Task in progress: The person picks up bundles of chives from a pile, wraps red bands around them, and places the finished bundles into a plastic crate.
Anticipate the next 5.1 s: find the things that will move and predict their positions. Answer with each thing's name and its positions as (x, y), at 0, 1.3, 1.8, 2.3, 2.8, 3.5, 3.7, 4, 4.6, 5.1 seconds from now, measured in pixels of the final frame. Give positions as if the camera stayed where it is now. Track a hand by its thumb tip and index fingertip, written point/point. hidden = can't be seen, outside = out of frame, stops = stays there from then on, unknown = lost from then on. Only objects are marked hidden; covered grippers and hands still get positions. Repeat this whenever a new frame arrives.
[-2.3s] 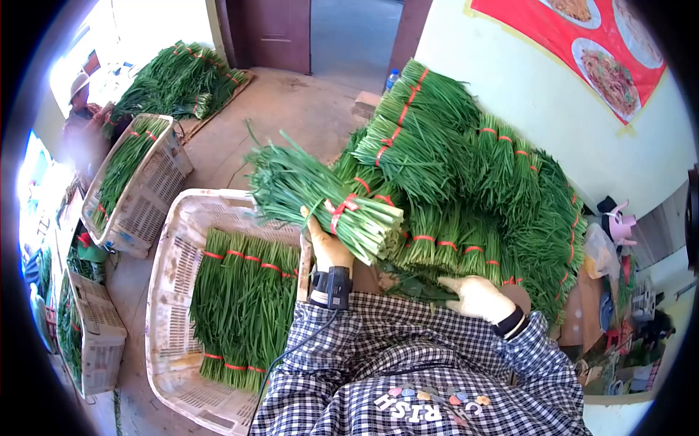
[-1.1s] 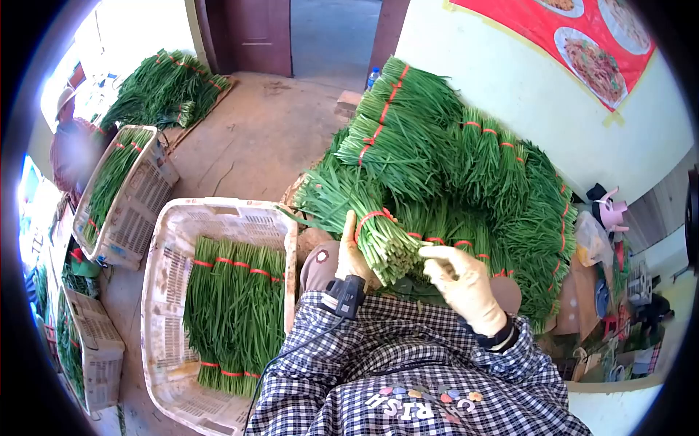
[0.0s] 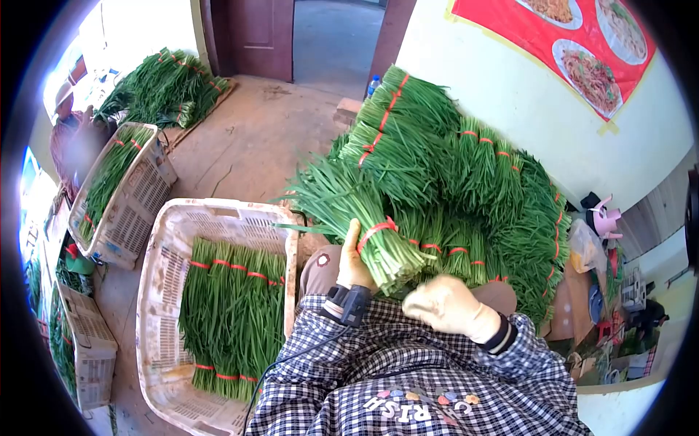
chive bundle with red band: (360, 220) (444, 214) (391, 270) (365, 257) (390, 257) (380, 258) (381, 256) (383, 257) (381, 253) (382, 261)
left hand: (351, 217)/(385, 216) (414, 279)/(392, 188) (381, 314)/(367, 246) (349, 261)/(346, 242) (382, 293)/(399, 279) (371, 296)/(378, 262) (373, 298)/(377, 263) (376, 298)/(380, 265) stops
right hand: (407, 311)/(410, 310) (443, 254)/(436, 235) (410, 297)/(404, 274) (419, 285)/(410, 274) (422, 285)/(412, 272) (437, 297)/(426, 290) (484, 272)/(479, 269) (442, 249)/(438, 241) (424, 255)/(421, 243) (446, 245)/(445, 229)

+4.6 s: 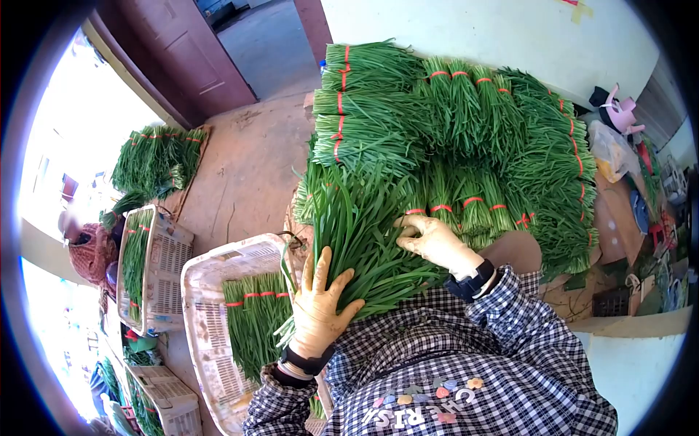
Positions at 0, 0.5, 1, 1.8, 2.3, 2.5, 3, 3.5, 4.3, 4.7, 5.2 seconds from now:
chive bundle with red band: (358, 249) (356, 259) (310, 291) (242, 353) (280, 363) (284, 359) (279, 370) (276, 357) stops
left hand: (358, 301)/(350, 270) (359, 301)/(353, 270) (355, 337)/(333, 303) (271, 381)/(250, 365) (312, 383)/(296, 372) (316, 381)/(300, 373) (290, 392)/(283, 388) (309, 408)/(305, 410) (274, 339)/(263, 326) (391, 250)/(389, 221) (416, 261)/(413, 238)
right hand: (398, 239)/(394, 225) (425, 216)/(418, 200) (388, 261)/(371, 236) (346, 279)/(323, 260) (331, 295)/(309, 285) (327, 299)/(308, 289) (333, 285)/(315, 277) (333, 286)/(316, 278) (425, 205)/(419, 191) (417, 200)/(431, 187) (404, 216)/(432, 202)

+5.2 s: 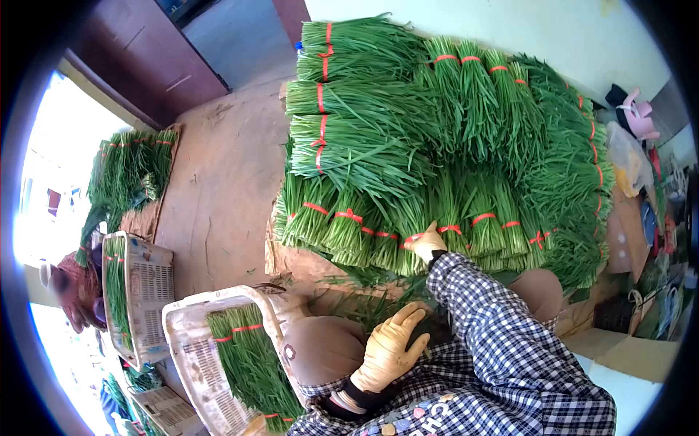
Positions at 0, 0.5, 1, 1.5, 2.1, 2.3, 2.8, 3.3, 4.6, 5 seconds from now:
chive bundle with red band: (410, 221) (415, 291) (353, 297) (380, 293) (371, 302) (365, 318) (362, 301) (305, 290) (304, 281) (303, 281)
left hand: (425, 334)/(422, 307) (392, 314)/(396, 301) (345, 315)/(365, 284) (380, 322)/(372, 282) (333, 299)/(377, 271) (336, 296)/(374, 271) (327, 295)/(350, 273) (272, 294)/(296, 261) (273, 294)/(290, 263) (280, 289)/(297, 259)
right hand: (404, 242)/(437, 220) (454, 295)/(429, 302) (518, 297)/(519, 243) (401, 347)/(422, 292) (421, 368)/(429, 326) (412, 376)/(416, 355) (429, 388)/(434, 383) (443, 395)/(441, 383) (358, 342)/(344, 334) (406, 415)/(397, 403)

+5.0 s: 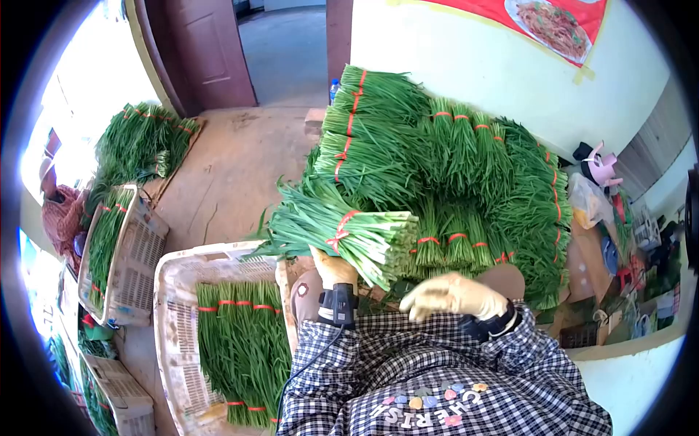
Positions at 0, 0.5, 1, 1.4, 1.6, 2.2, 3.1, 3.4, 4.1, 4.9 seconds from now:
chive bundle with red band: (328, 231) (352, 222) (385, 210) (346, 270) (351, 270) (380, 265) (375, 270) stops
left hand: (310, 231)/(326, 215) (334, 228)/(360, 218) (359, 260)/(350, 217) (313, 287)/(321, 282) (316, 288)/(323, 282) (350, 312)/(362, 291) (363, 321)/(367, 294) stops
right hand: (420, 298)/(407, 304) (441, 253)/(433, 231) (403, 249)/(384, 242) (404, 307)/(387, 303) (403, 305)/(389, 291) (402, 310)/(388, 301) (402, 252)/(409, 257) (404, 259)/(405, 243) (454, 252)/(446, 248) (430, 241)/(435, 246)

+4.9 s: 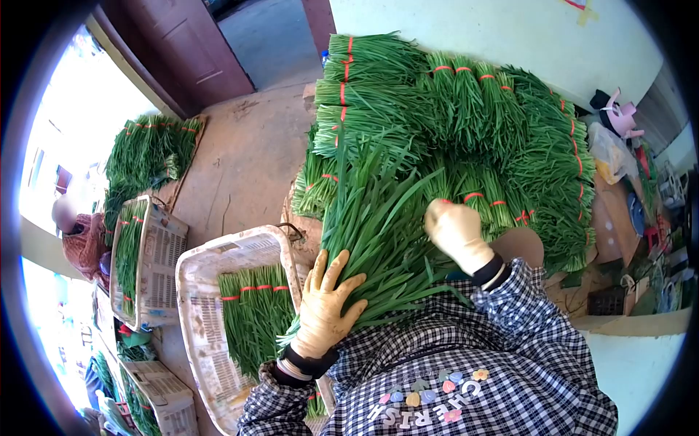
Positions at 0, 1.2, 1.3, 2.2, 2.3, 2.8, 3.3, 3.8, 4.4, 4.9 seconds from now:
chive bundle with red band: (369, 249) (366, 251) (363, 245) (392, 271) (407, 295) (412, 292) (286, 288) (263, 359) (281, 352) (279, 351)
left hand: (361, 302)/(363, 274) (338, 282)/(293, 243) (344, 274)/(300, 239) (394, 321)/(382, 275) (404, 345)/(407, 300) (377, 370)/(347, 297) (274, 360)/(240, 313) (277, 393)/(249, 379) (298, 387)/(277, 373) (264, 352)/(239, 347)
right hand: (431, 210)/(436, 215) (406, 323)/(403, 298) (402, 270)/(395, 266) (429, 258)/(409, 253) (442, 249)/(425, 243) (486, 221)/(478, 215) (434, 245)/(417, 234) (388, 251)/(380, 245) (371, 261)/(370, 252) (384, 246)/(382, 242)

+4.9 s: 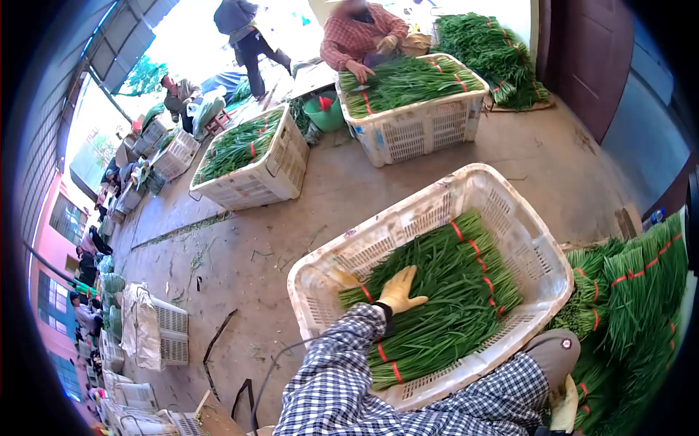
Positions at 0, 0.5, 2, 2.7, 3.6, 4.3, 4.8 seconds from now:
chive bundle with red band: hidden hidden outside outside hidden (615, 374) (638, 384)
left hand: (425, 298)/(414, 265) (456, 300)/(454, 274) (563, 396)/(573, 391) (552, 393)/(558, 385) (604, 391)/(593, 425) (598, 395)/(603, 391) (615, 406)/(625, 383)

